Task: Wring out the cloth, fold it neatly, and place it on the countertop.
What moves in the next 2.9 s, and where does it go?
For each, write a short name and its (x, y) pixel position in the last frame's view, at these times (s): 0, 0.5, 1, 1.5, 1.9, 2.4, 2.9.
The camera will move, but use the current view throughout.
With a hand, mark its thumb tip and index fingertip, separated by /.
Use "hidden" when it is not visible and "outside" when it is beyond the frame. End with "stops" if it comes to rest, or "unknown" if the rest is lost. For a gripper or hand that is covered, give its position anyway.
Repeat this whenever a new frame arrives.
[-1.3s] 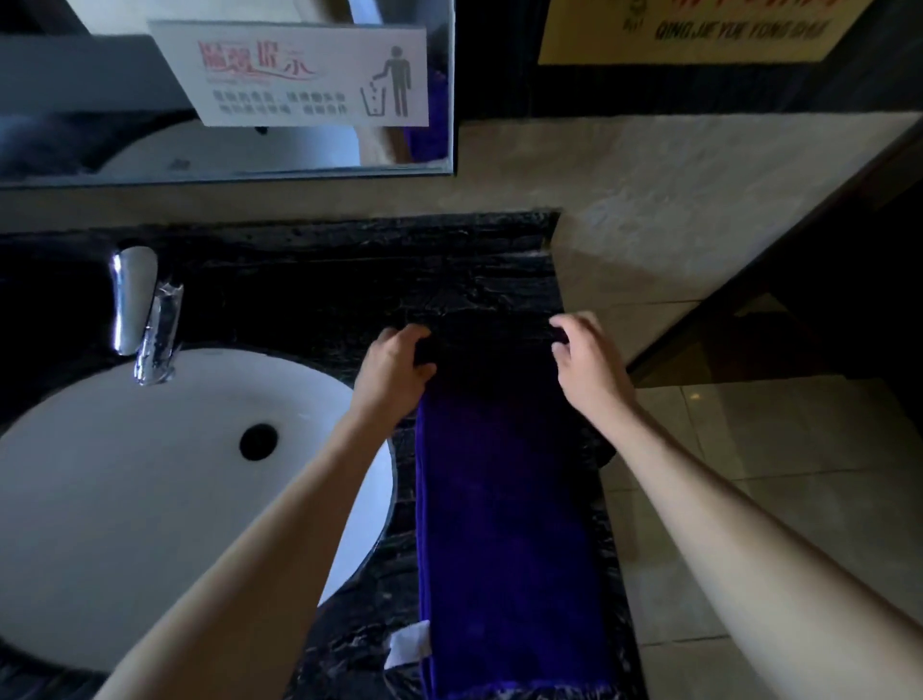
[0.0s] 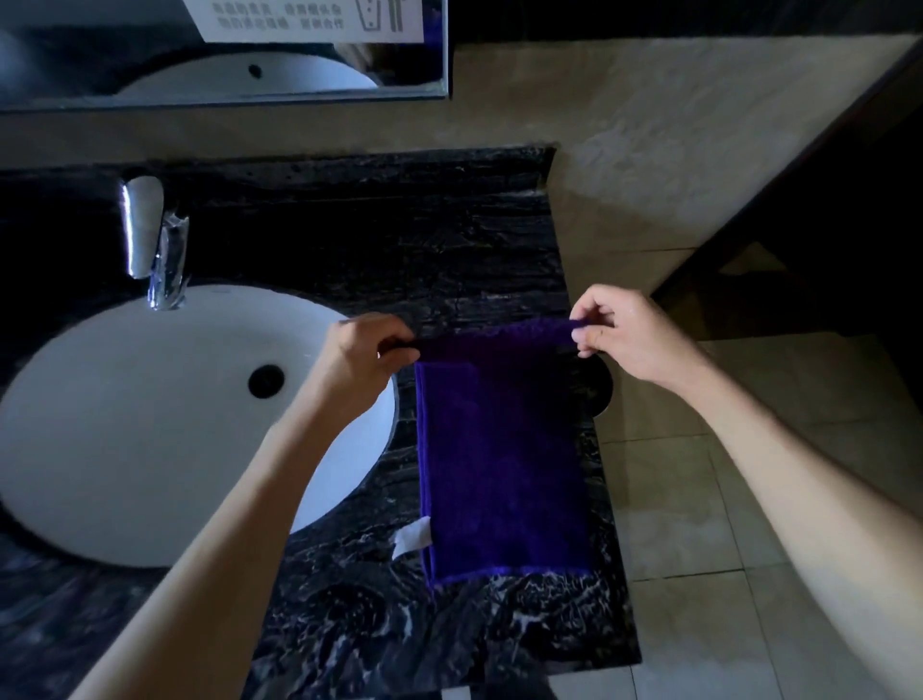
purple cloth: (503, 452) (504, 493) (502, 496) (505, 489) (508, 493) (496, 462) (481, 327)
left hand: (408, 353)/(407, 348) (432, 552)/(431, 545) (422, 479)/(420, 483) (427, 419)/(422, 410) (437, 437)/(438, 402) (489, 494)/(482, 440) (474, 345)/(462, 303)
right hand: (577, 333)/(577, 331) (602, 538)/(597, 537) (597, 472)/(589, 470) (560, 409)/(574, 428) (557, 414)/(564, 398) (506, 482)/(512, 430) (492, 341)/(494, 302)

